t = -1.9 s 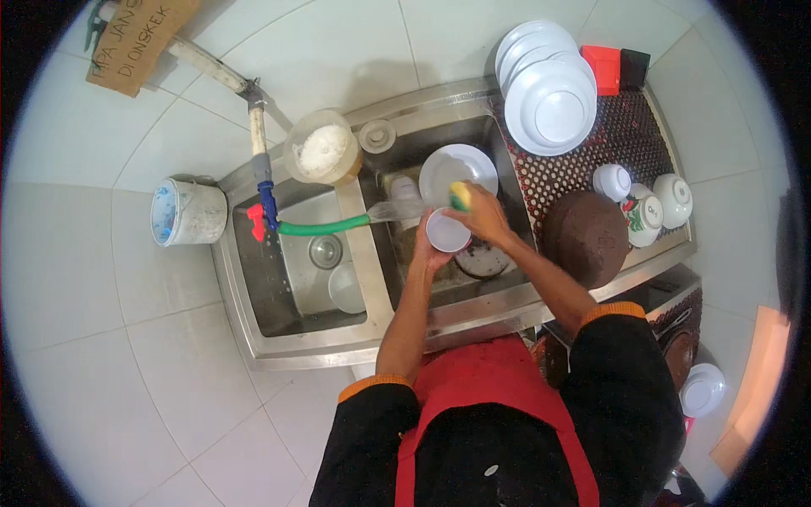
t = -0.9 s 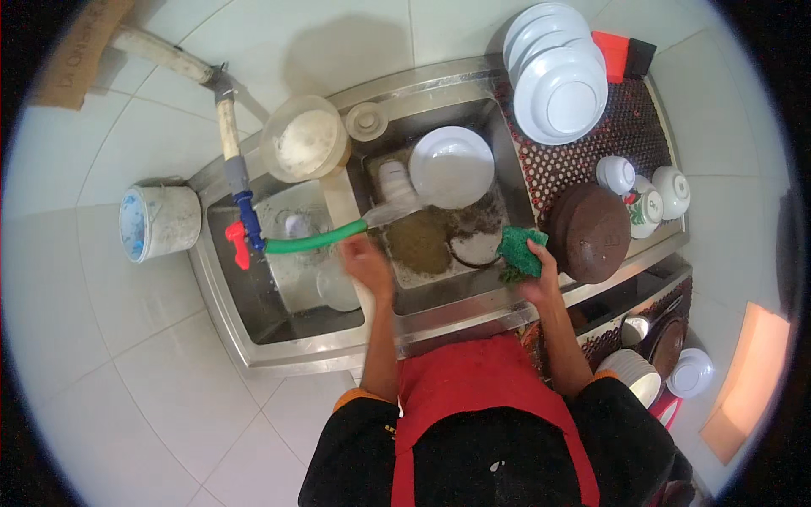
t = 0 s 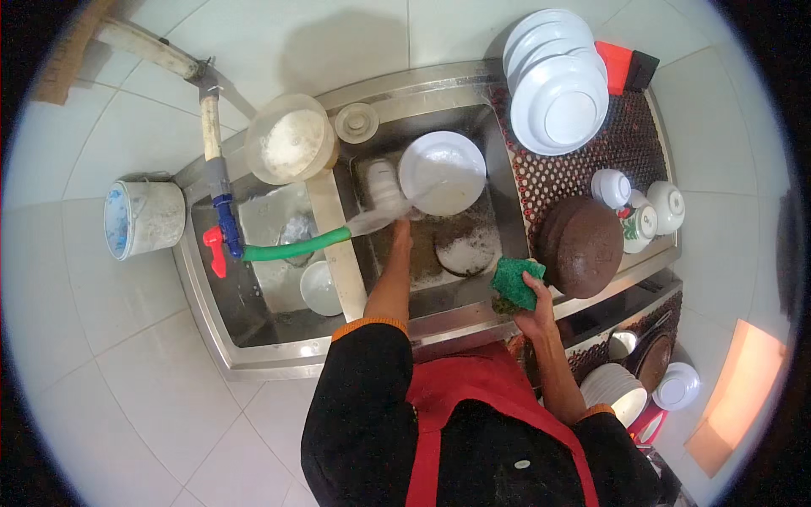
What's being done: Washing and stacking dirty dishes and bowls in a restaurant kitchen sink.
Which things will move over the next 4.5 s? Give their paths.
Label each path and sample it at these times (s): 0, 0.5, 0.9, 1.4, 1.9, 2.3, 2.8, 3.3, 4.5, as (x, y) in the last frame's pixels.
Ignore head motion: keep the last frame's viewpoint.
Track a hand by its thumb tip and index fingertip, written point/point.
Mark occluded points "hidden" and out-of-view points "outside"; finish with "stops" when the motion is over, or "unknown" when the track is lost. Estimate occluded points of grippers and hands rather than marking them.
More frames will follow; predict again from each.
green and yellow scouring sponge: (516, 284) (503, 278) (504, 287) (504, 286) (444, 230) (471, 220) (452, 221) (493, 252) (432, 237)
small white bowl: hidden hidden hidden (412, 230) (432, 227) (447, 226) (436, 204) (288, 247) (288, 254)
left hand: (397, 201)/(399, 205) (381, 203)/(385, 203) (396, 206)/(400, 206) (410, 229)/(406, 221) (438, 224)/(444, 218) (428, 217)/(447, 214) (431, 192)/(439, 197) (289, 250)/(270, 249) (423, 229)/(431, 219)
right hand: (528, 273)/(518, 263) (518, 275)/(502, 262) (520, 279)/(506, 266) (516, 283)/(505, 267) (442, 226)/(451, 210) (456, 223)/(468, 206) (445, 206)/(449, 207) (505, 249)/(494, 235) (451, 229)/(451, 209)

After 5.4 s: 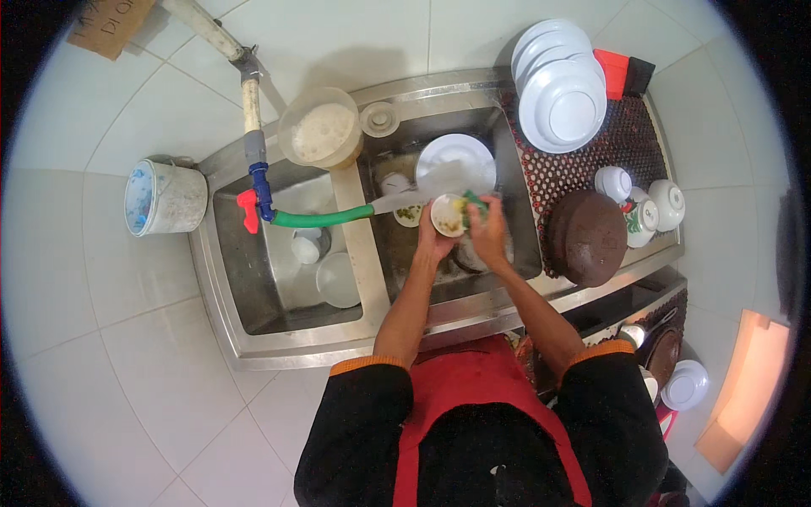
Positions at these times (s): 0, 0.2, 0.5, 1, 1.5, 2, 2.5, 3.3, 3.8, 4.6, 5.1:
green and yellow scouring sponge: (471, 207) (496, 221) (504, 256) (480, 215) (474, 215) (324, 107) (320, 124) (515, 233) (483, 199) (488, 202) (491, 204)
small white bowl: (449, 215) (447, 184) (468, 186) (472, 222) (450, 205) (341, 252) (315, 264) (288, 276) stops
small white bowl: (409, 212) (409, 212) (409, 212) (409, 212) (409, 212) (409, 212) (409, 212) (439, 178) (457, 183) (456, 190) (449, 215)
left hand: (431, 200)/(453, 197) (429, 168)/(449, 168) (457, 161)/(476, 170) (469, 200)/(476, 205) (447, 188)/(459, 193) (361, 254)/(337, 238) (322, 245)/(310, 243) (450, 198)/(427, 159) (449, 175)/(460, 168) (434, 179)/(452, 179) (452, 227)/(426, 208)
right hand: (470, 211)/(479, 202) (501, 213)/(504, 209) (514, 240)/(509, 240) (475, 227)/(482, 212) (470, 226)/(473, 213) (338, 124)/(330, 99) (322, 139)/(314, 120) (511, 230)/(520, 216) (479, 213)/(478, 189) (452, 203)/(455, 192) (489, 209)/(489, 195)

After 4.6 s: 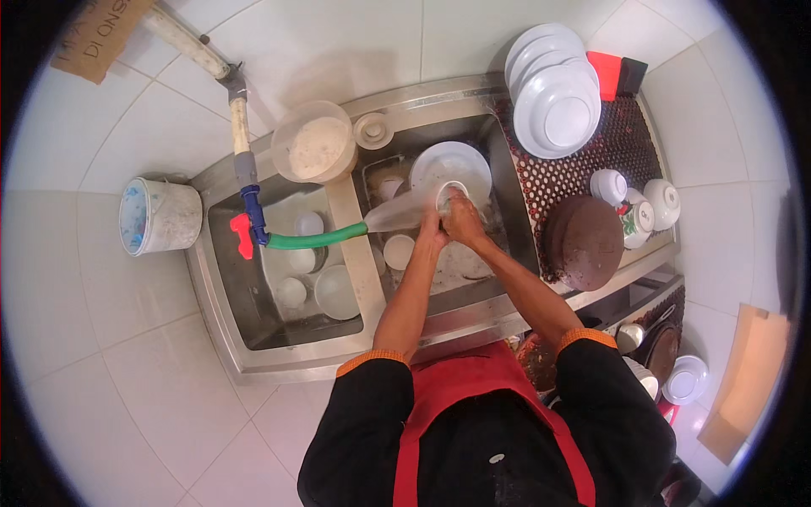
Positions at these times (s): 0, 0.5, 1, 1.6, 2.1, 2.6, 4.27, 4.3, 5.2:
green and yellow scouring sponge: (484, 211) (486, 212) (499, 233) (492, 250) (451, 228) (468, 230) (486, 218) (480, 214) (476, 246)
small white bowl: (451, 198) (445, 223) (358, 256) (269, 291) (269, 291) (269, 291) hidden hidden hidden
small white bowl: (399, 251) (399, 251) (399, 251) (420, 249) (436, 226) (449, 223) (271, 302) stops
left hand: (429, 188)/(447, 187) (449, 237)/(422, 218) (421, 250)/(406, 230) (438, 253)/(411, 236) (423, 220)/(442, 213) (439, 195)/(457, 190) (452, 217)/(436, 200) (453, 204)/(439, 193) (429, 230)/(399, 219)
right hand: (448, 212)/(451, 201) (485, 217)/(485, 204) (494, 227)/(495, 217) (487, 245)/(486, 236) (442, 233)/(436, 213) (455, 208)/(454, 210) (481, 215)/(482, 194) (474, 217)/(476, 191) (477, 254)/(478, 239)

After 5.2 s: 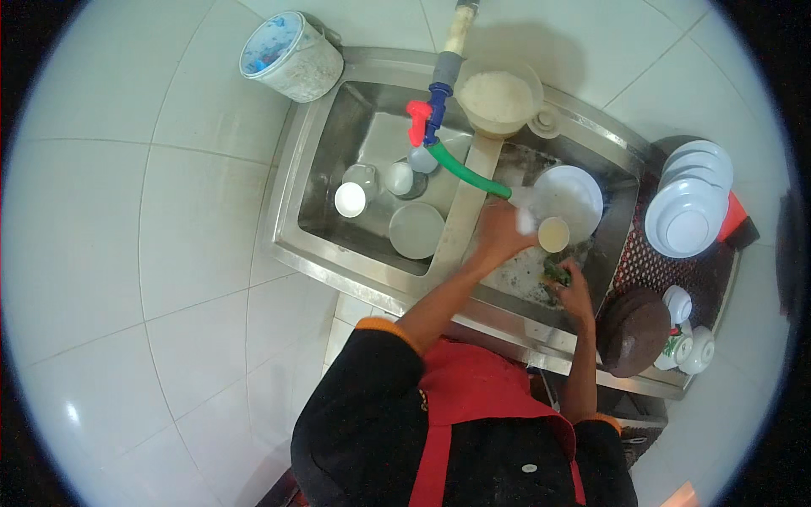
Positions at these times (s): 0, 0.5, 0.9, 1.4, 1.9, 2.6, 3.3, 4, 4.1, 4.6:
green and yellow scouring sponge: (556, 273) (580, 295) (570, 311) (565, 254) (552, 256) (492, 99) (609, 140) (592, 276) (588, 279) (576, 290)
small bluish-white bowl: (525, 221) (402, 176) stops
small cream-white bowl: (554, 234) (554, 234) (552, 228) (557, 247) (566, 229) (370, 200) hidden hidden hidden hidden
left hand: (535, 232)/(516, 205) (535, 252)/(540, 222) (551, 258)/(559, 225) (560, 225)/(567, 231) (566, 216)/(572, 229) (387, 202)/(367, 195) (512, 216)/(516, 213) (451, 115)/(434, 116) (449, 106)/(432, 115) (465, 96)/(441, 114)
right hand: (553, 280)/(561, 268) (576, 294)/(586, 285) (566, 310)/(578, 303) (565, 272)/(575, 249) (555, 240)/(563, 235) (492, 103)/(491, 86) (600, 136)/(608, 119) (596, 269)/(599, 262) (590, 272)/(594, 265) (576, 282)/(581, 276)

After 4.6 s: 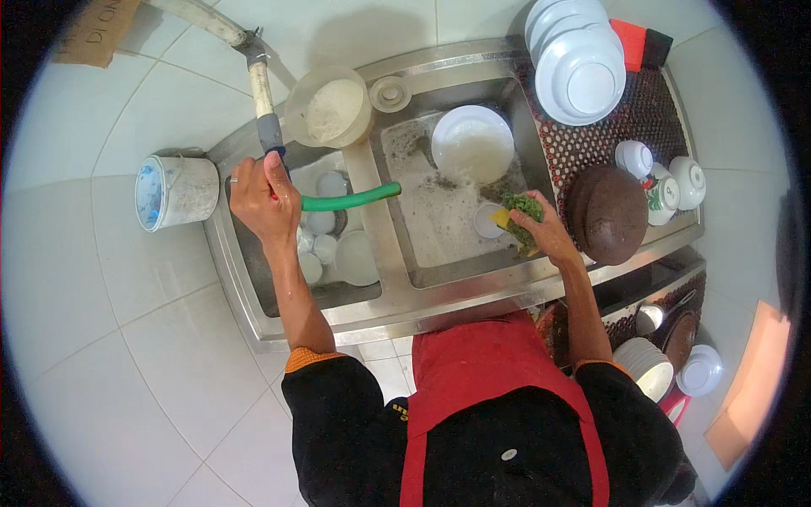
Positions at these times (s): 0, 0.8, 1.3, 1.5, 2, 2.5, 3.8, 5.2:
green and yellow scouring sponge: (520, 218) (542, 230) (492, 168) (478, 193) (518, 204) (476, 195) (387, 62) (467, 186)
small bluish-white bowl: (490, 221) (490, 219) (480, 198) (470, 201) (478, 185) (449, 170) (324, 252) (324, 252)
left hand: (275, 152)/(275, 176) (497, 231)/(490, 207) (474, 186)/(489, 187) (467, 185)/(478, 186) (470, 186)/(457, 172) (443, 175)/(441, 163) (447, 187)/(441, 175) (445, 172)/(465, 176)
right hand: (513, 213)/(517, 202) (534, 224)/(540, 212) (489, 188)/(498, 155) (482, 204)/(487, 179) (512, 212)/(522, 194) (484, 202)/(482, 183) (391, 75)/(376, 50) (467, 194)/(477, 175)

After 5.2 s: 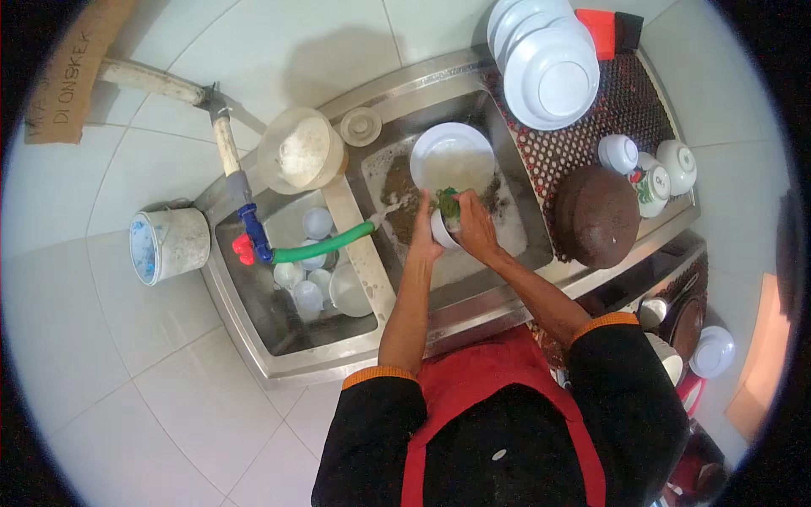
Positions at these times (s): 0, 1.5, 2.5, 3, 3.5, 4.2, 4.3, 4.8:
green and yellow scouring sponge: (450, 208) (508, 235) (448, 205) (520, 243) (509, 247) (463, 231) (479, 208) (328, 120)
small bluish-white bowl: (445, 228) (316, 278) hidden hidden hidden hidden hidden hidden
small bluish-white bowl: hidden (452, 213) (444, 200) (295, 282) (284, 287) (284, 287) (284, 287) hidden
small bluish-white bowl: hidden hidden hidden (456, 200) (473, 214) (441, 194) (422, 210) (300, 280)
left hand: (427, 196)/(448, 197) (464, 230)/(450, 196) (428, 181)/(446, 181) (356, 258)/(329, 253) (479, 203)/(474, 196) (436, 185)/(437, 188) (426, 205)/(415, 203) (314, 280)/(301, 286)
right hand: (451, 216)/(459, 196) (523, 219)/(503, 218) (436, 215)/(443, 197) (515, 227)/(520, 219) (497, 247)/(504, 228) (460, 208)/(457, 203) (464, 186)/(457, 187) (338, 152)/(326, 143)

